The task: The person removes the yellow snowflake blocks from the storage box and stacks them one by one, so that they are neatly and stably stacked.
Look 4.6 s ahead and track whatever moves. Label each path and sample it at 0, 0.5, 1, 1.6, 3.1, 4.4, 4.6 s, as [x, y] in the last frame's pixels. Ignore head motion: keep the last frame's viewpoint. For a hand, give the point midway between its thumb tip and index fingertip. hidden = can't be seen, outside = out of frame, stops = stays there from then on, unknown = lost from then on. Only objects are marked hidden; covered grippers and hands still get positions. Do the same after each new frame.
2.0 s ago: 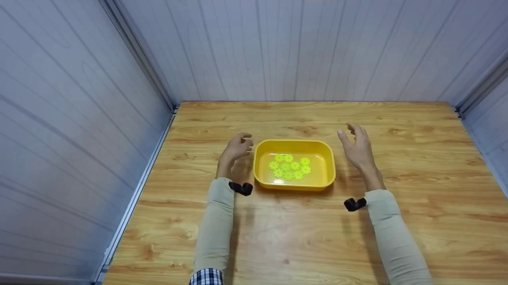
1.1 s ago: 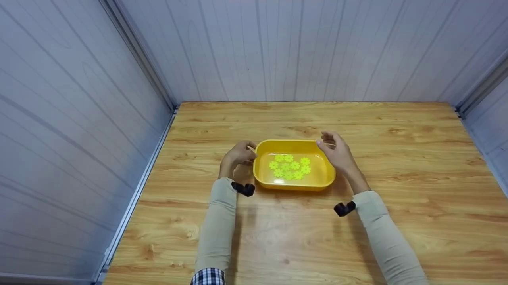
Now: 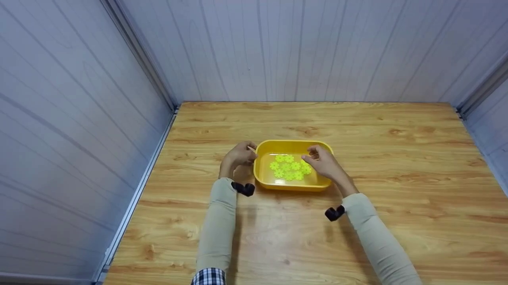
yellow snowflake block: [306, 169] [306, 169] [306, 169] [305, 169] [302, 157] [323, 144] [326, 143]
right hand: [302, 152] [302, 159] [305, 169] [306, 170] [305, 155] [326, 142] [329, 142]

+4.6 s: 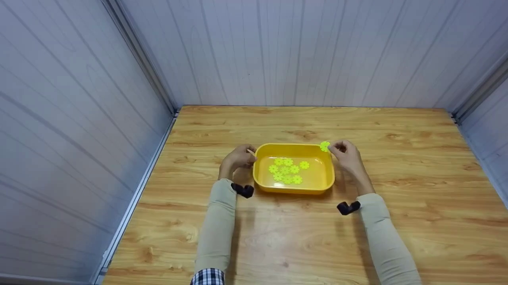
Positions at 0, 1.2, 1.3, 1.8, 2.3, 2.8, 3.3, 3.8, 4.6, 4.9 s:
yellow snowflake block: [325, 146] [344, 154] [344, 155] [348, 159] [350, 163] stops
right hand: [328, 145] [347, 153] [347, 154] [351, 158] [353, 164] [359, 168] [359, 169] [361, 168] [355, 154] [351, 151]

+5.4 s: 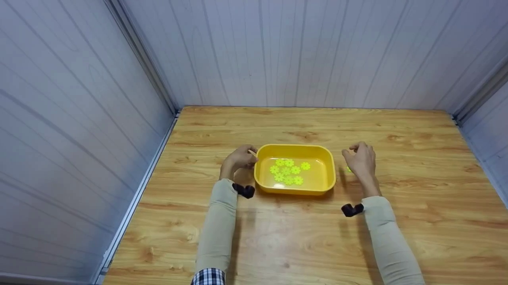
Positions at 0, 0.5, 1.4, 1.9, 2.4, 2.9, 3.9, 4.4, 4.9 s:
yellow snowflake block: [306, 166] [306, 166] [306, 166] [306, 166] [306, 166] [305, 166] [303, 167] [301, 162] [305, 155]
right hand: [345, 148] [335, 145] [313, 147] [303, 154] [302, 161] [302, 164] [303, 164] [301, 158] [306, 152]

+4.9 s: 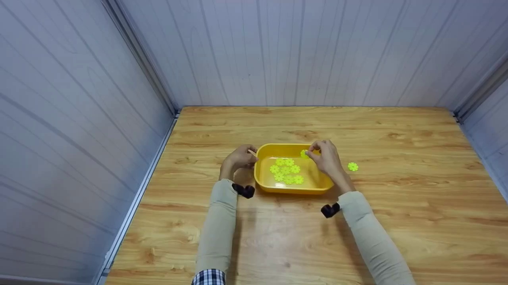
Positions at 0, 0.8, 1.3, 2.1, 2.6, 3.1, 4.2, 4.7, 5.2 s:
yellow snowflake block: [305, 154] [319, 148] [334, 148] [353, 162] [352, 164] stops
right hand: [306, 151] [321, 145] [337, 145] [356, 159] [355, 162] [355, 165] [357, 161] [352, 152] [342, 146]

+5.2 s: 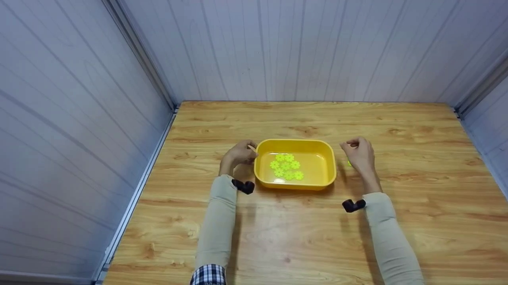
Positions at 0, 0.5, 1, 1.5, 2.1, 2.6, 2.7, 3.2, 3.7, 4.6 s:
yellow snowflake block: [298, 175] [298, 175] [298, 175] [298, 175] [298, 175] [298, 175] [299, 176] [298, 175] [297, 172] [303, 157]
right hand: [342, 142] [329, 140] [312, 147] [303, 155] [299, 165] [297, 171] [297, 172] [297, 174] [296, 167] [306, 153]

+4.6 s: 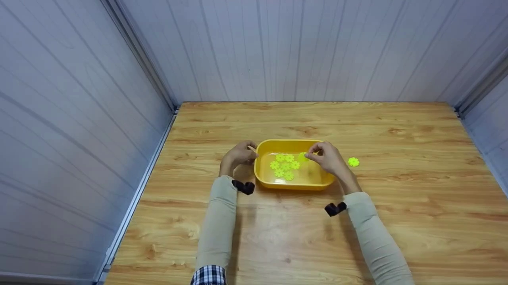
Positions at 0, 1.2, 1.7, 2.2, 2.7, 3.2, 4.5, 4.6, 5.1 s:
yellow snowflake block: [303, 158] [333, 147] [343, 148] [350, 153] [354, 157] [354, 160] stops
right hand: [305, 153] [335, 144] [346, 146] [353, 150] [357, 154] [357, 157] [356, 157] [355, 156] [344, 148]

